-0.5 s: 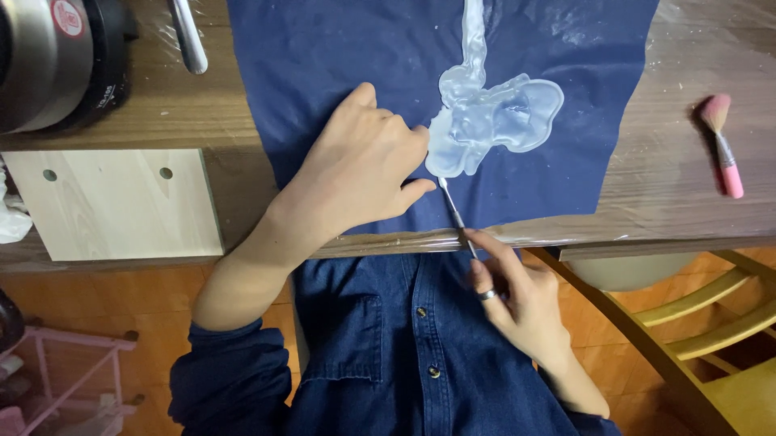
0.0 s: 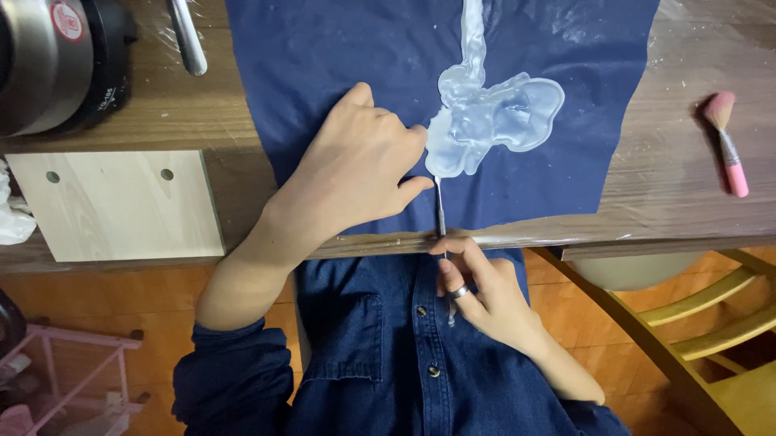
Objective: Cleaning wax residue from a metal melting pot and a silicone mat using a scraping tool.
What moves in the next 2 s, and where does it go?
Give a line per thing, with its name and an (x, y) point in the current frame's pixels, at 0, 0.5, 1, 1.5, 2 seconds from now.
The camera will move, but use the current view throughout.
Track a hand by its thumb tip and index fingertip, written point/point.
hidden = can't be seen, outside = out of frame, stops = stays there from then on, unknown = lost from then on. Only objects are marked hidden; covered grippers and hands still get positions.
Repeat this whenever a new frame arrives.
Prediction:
thin metal scraping tool: (444, 249) (439, 248) (442, 241) (436, 234) (437, 227)
left hand: (435, 181)/(385, 168) (429, 178)/(385, 167) (423, 169)/(383, 170) stops
right hand: (446, 265)/(434, 255) (442, 259)/(428, 254) (444, 251)/(431, 244) (438, 244)/(425, 239) (436, 236)/(423, 234)

